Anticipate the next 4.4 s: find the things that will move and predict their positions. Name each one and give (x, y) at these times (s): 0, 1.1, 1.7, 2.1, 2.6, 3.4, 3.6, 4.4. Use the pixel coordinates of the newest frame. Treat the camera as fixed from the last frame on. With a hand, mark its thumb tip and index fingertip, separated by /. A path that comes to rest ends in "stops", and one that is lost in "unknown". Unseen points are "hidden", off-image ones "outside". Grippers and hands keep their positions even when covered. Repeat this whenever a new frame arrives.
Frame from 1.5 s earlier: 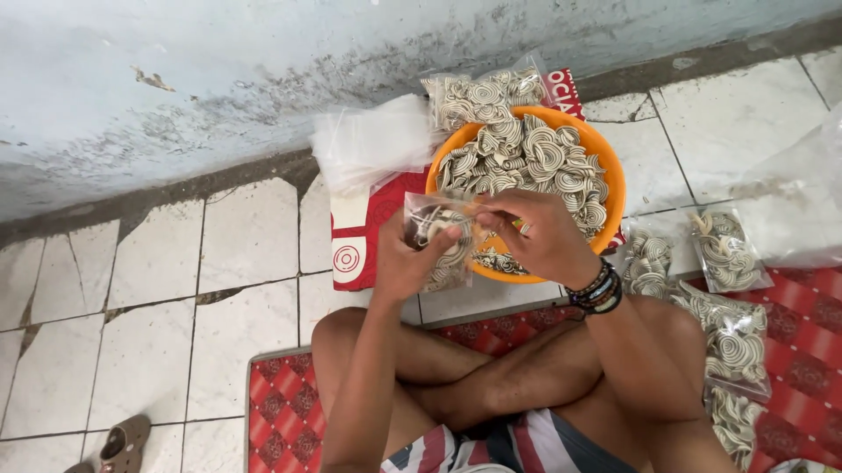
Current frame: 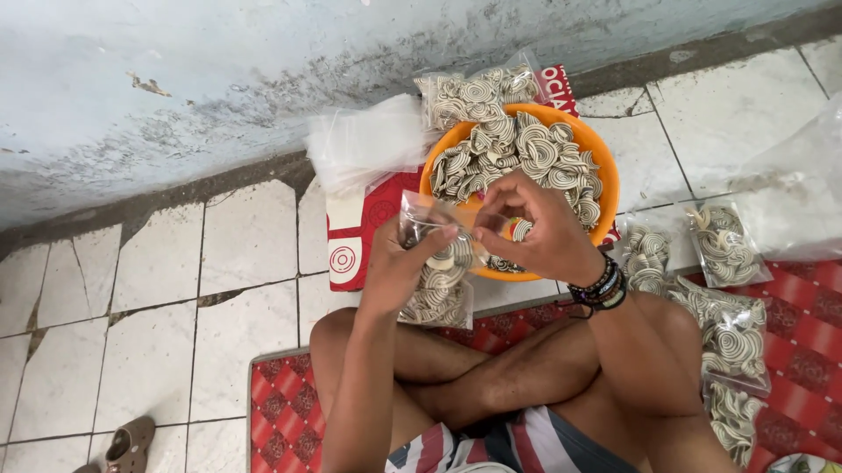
clear bag filled with spiral crackers: (438, 267) (456, 261) (458, 267) (456, 279) (454, 282) (456, 286) (457, 286) (463, 289)
left hand: (463, 234)/(451, 227) (457, 224)/(450, 218) (471, 226)/(464, 227) (473, 235)/(474, 244) (462, 233)/(465, 238) (468, 232)/(468, 241) (470, 235)/(469, 246) (473, 235)/(469, 248)
right hand: (477, 235)/(488, 204) (488, 229)/(482, 203) (474, 244)/(470, 219) (477, 252)/(476, 221) (476, 266)/(484, 241) (478, 270)/(495, 270) (479, 268)/(498, 275) (470, 255)/(498, 262)

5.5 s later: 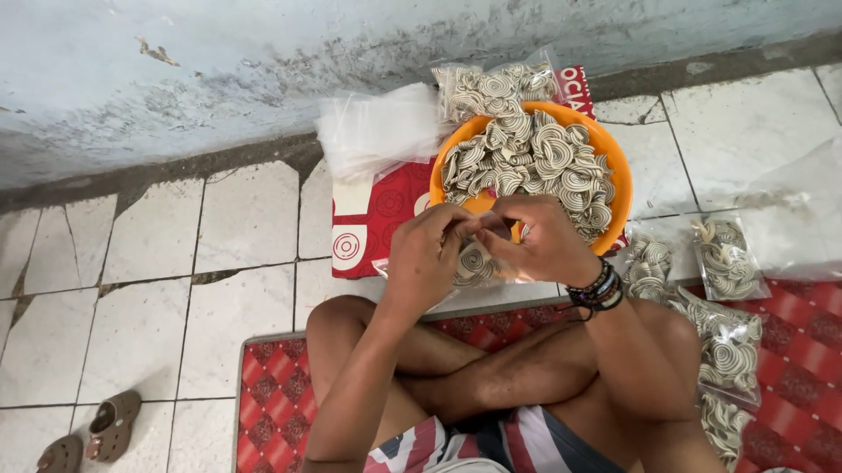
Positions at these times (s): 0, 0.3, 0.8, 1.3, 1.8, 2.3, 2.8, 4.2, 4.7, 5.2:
clear bag filled with spiral crackers: (471, 263) (474, 267) (465, 266) (462, 254) (461, 241) (433, 235) (437, 249) (446, 257) (443, 257) (416, 256)
left hand: (473, 220)/(474, 225) (475, 225)/(479, 235) (472, 219)/(474, 230) (466, 208)/(470, 218) (464, 195)/(467, 202) (426, 175)/(428, 183) (436, 204)/(436, 205) (450, 208)/(449, 215) (450, 212)/(449, 219) (405, 204)/(408, 207)
right hand: (476, 234)/(490, 243) (489, 253)/(511, 255) (486, 267)/(492, 261) (477, 259)/(497, 255) (479, 248)/(506, 249) (472, 249)/(499, 256) (469, 245)/(487, 254) (464, 246)/(486, 256) (454, 246)/(489, 253) (454, 254)/(483, 260)

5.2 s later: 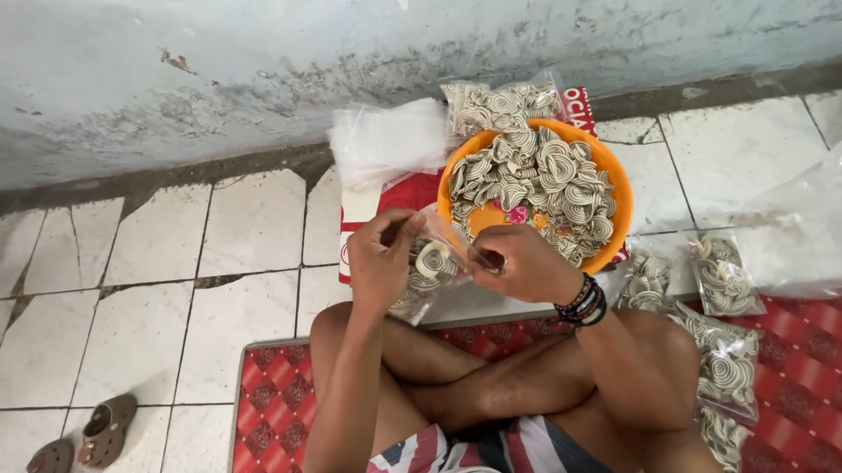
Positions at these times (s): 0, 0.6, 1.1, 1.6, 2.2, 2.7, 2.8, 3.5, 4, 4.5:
clear bag filled with spiral crackers: (429, 265) (463, 294) (452, 321) (412, 309) (422, 307) (468, 290) (495, 266) (735, 336) hidden hidden
empty clear plastic bag: hidden hidden hidden hidden hidden hidden hidden (389, 138) (388, 132) (363, 156)
left hand: (420, 215)/(422, 219) (443, 278)/(445, 272) (442, 288)/(435, 305) (396, 276)/(402, 276) (412, 307)/(405, 279) (455, 282)/(454, 274) (446, 245)/(458, 224) (356, 148)/(337, 154) (335, 142)/(337, 143) (377, 167)/(379, 168)
right hand: (465, 264)/(493, 272) (457, 255)/(461, 258) (442, 275)/(451, 281) (401, 349)/(403, 253) (432, 327)/(412, 266) (469, 314)/(469, 263) (492, 299)/(500, 235) (737, 358)/(745, 355) (717, 324)/(759, 296) (540, 268)/(554, 229)

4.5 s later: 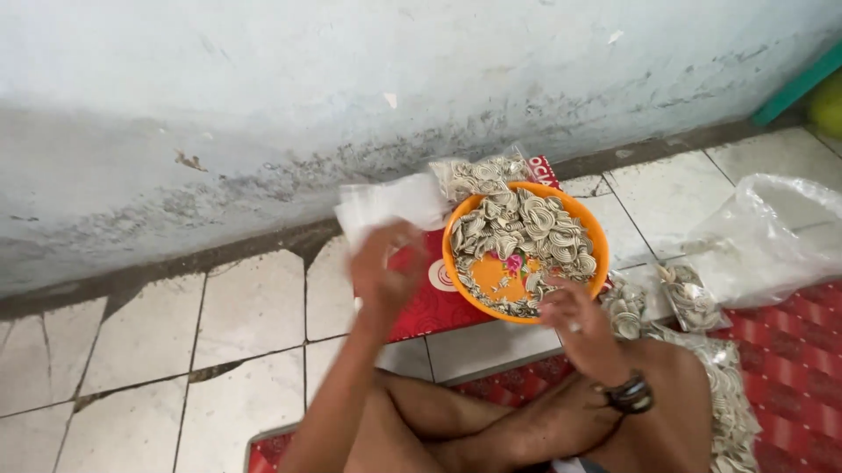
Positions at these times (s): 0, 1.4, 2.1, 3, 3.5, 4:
empty clear plastic bag: (395, 226) (512, 308) (507, 330) (510, 344) (497, 337) (484, 362)
left hand: (410, 234)/(412, 234) (523, 351)/(514, 254) (531, 372)/(519, 292) (532, 387)/(524, 300) (497, 363)/(504, 296) (484, 341)/(486, 327)
right hand: (545, 310)/(548, 277) (536, 300)/(524, 279) (527, 324)/(519, 310) (527, 334)/(527, 317) (494, 343)/(503, 320) (506, 339)/(511, 334)

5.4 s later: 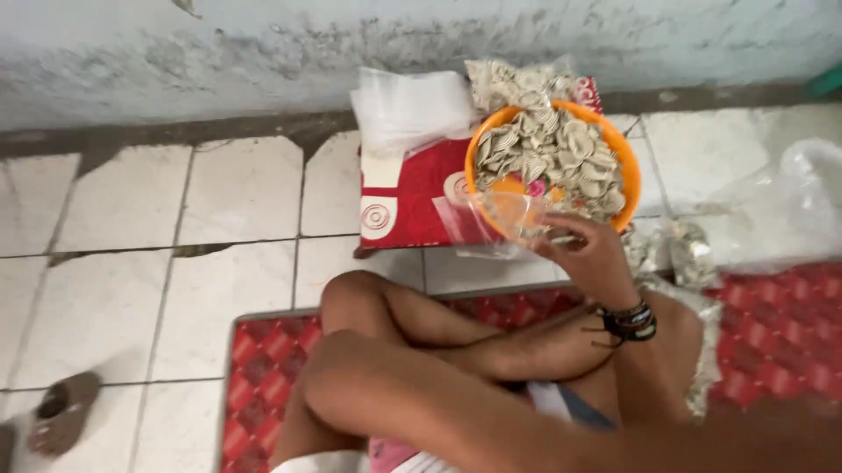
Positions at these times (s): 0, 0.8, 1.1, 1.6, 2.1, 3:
empty clear plastic bag: (489, 225) (495, 222) (496, 234) (487, 242) (496, 240) (464, 203)
left hand: (628, 371)/(650, 282) (522, 263)/(530, 182) (536, 283)/(544, 191) (516, 272)/(533, 232) (517, 284)/(517, 209) (482, 222)/(482, 175)
right hand: (531, 254)/(541, 230) (546, 234)/(544, 224) (543, 249)/(538, 235) (525, 260)/(522, 251) (522, 261)/(518, 237) (549, 224)/(554, 199)

